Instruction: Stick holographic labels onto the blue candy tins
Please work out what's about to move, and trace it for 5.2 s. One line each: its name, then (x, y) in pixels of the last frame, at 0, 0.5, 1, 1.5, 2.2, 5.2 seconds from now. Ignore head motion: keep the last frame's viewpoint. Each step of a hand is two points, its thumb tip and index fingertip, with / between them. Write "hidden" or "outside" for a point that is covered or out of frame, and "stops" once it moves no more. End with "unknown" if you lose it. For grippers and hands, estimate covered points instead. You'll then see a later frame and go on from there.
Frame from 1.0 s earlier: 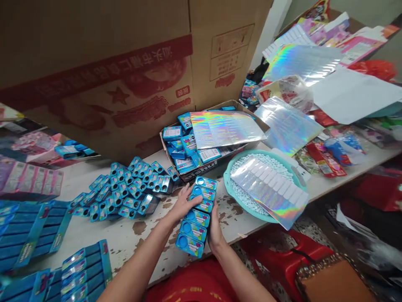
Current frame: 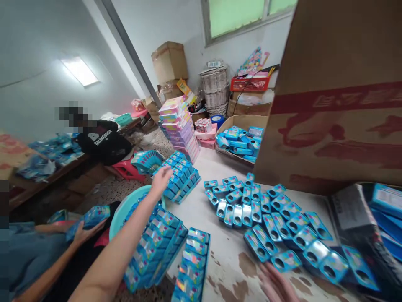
stack of blue candy tin trays: (171, 168) (169, 167) (170, 174) (236, 279) outside hidden
stack of blue candy tin trays: (180, 178) (177, 178) (185, 189) outside hidden outside
left hand: (174, 170)/(172, 168) (170, 165)/(173, 170) (165, 169)/(164, 161) (236, 279)/(237, 274) outside outside

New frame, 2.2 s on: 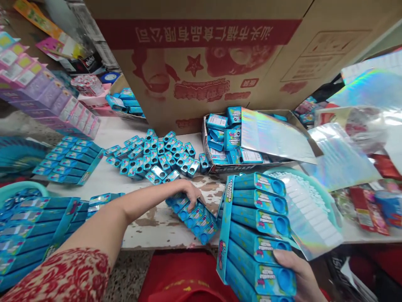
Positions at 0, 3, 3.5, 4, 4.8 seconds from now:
stack of blue candy tin trays: (261, 237) (200, 212) hidden hidden (194, 224)
holographic label sheet with white backing: (308, 214) (308, 214) (308, 214) (293, 211) (293, 205)
left hand: (200, 208)/(207, 204) (181, 205)/(200, 203) unknown
right hand: (270, 250)/(241, 226) (199, 180)/(185, 196) unknown

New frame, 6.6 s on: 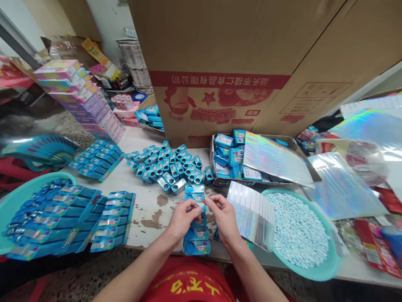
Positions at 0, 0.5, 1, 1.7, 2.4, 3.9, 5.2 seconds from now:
holographic label sheet with white backing: (252, 215) (252, 215) (252, 215) (247, 211) (248, 214) (308, 246) (243, 220)
holographic label strip: (201, 204) (188, 189) (193, 187) stops
left hand: (203, 206)/(200, 208) (183, 189)/(185, 185) (184, 190)/(185, 189) (224, 204)/(223, 191) (238, 205)/(233, 201) (303, 217)/(296, 219) (226, 176)/(219, 177)
right hand: (205, 198)/(207, 201) (195, 186)/(195, 189) (197, 186)/(203, 183) (276, 222)/(281, 218) (288, 226)/(285, 223) outside/(398, 290) (317, 195)/(299, 191)

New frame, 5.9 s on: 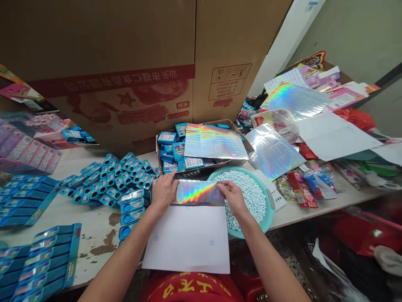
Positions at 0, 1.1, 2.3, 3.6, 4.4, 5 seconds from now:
holographic label sheet with white backing: (190, 226) (188, 210) (181, 198) (193, 203) (195, 203) (182, 198)
holographic label strip: hidden (214, 194) (122, 213) (130, 208) stops
holographic label strip: hidden hidden hidden hidden (202, 173) (153, 204)
left hand: (176, 179)/(176, 173) (203, 166)/(204, 171) (113, 213)/(115, 211) (182, 169)/(184, 168) (181, 169)/(184, 169) (148, 209)/(153, 215)
right hand: (218, 184)/(218, 184) (220, 194)/(218, 197) (131, 208)/(133, 211) (204, 165)/(203, 159) (205, 173)/(204, 175) (155, 200)/(160, 203)

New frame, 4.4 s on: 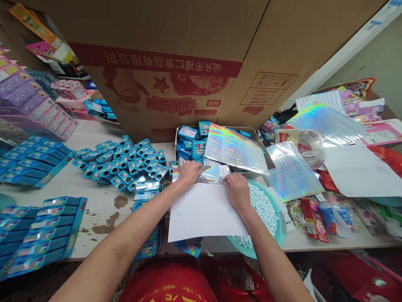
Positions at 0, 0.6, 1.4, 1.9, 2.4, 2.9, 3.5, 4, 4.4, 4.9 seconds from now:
holographic label strip: (222, 179) (178, 202) (147, 209) hidden hidden hidden hidden (140, 211) stops
holographic label strip: hidden hidden hidden hidden hidden hidden (218, 189) (136, 230) (139, 224) (139, 222)
left hand: (200, 168)/(202, 169) (172, 207)/(174, 214) (138, 215)/(137, 213) (195, 164)/(190, 162) (202, 168)/(202, 170) (202, 169)/(203, 172) (204, 168)/(205, 160) (129, 230)/(134, 226) (128, 223)/(132, 220) (126, 206)/(130, 207)
right hand: (225, 179)/(224, 181) (182, 201)/(186, 204) (152, 206)/(153, 200) (165, 219)/(161, 221) (217, 168)/(218, 159) (219, 177)/(218, 168) (225, 187)/(229, 189) (146, 224)/(146, 225) (145, 221)/(146, 222) (153, 219)/(151, 216)

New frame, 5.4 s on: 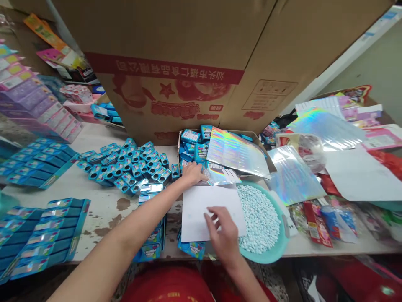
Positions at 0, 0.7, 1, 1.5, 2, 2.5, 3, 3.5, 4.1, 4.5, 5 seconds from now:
holographic label sheet with white backing: (212, 206) (206, 214) (204, 211) (204, 211) (205, 208) (208, 206) (208, 206) (208, 206) (208, 206) (208, 206) (204, 201)
holographic label strip: hidden hidden hidden (214, 188) (215, 185) (146, 229) (134, 229) (139, 244) (149, 239) stops
left hand: (208, 178)/(201, 171) (207, 172)/(206, 173) (209, 169)/(207, 173) (210, 169)/(207, 172) (209, 170)/(211, 163) (132, 233)/(142, 228) (121, 236)/(126, 217) (126, 240)/(133, 227) (129, 245)/(137, 235) (124, 228)/(134, 219) (198, 169)/(195, 169)
right hand: (207, 213)/(205, 208) (214, 172)/(215, 172) (215, 176)/(212, 171) (219, 176)/(219, 177) (224, 184)/(226, 187) (150, 226)/(154, 229) (142, 237)/(148, 241) (143, 240)/(147, 245) (150, 231)/(156, 231) (167, 216)/(166, 209) (198, 190)/(200, 180)

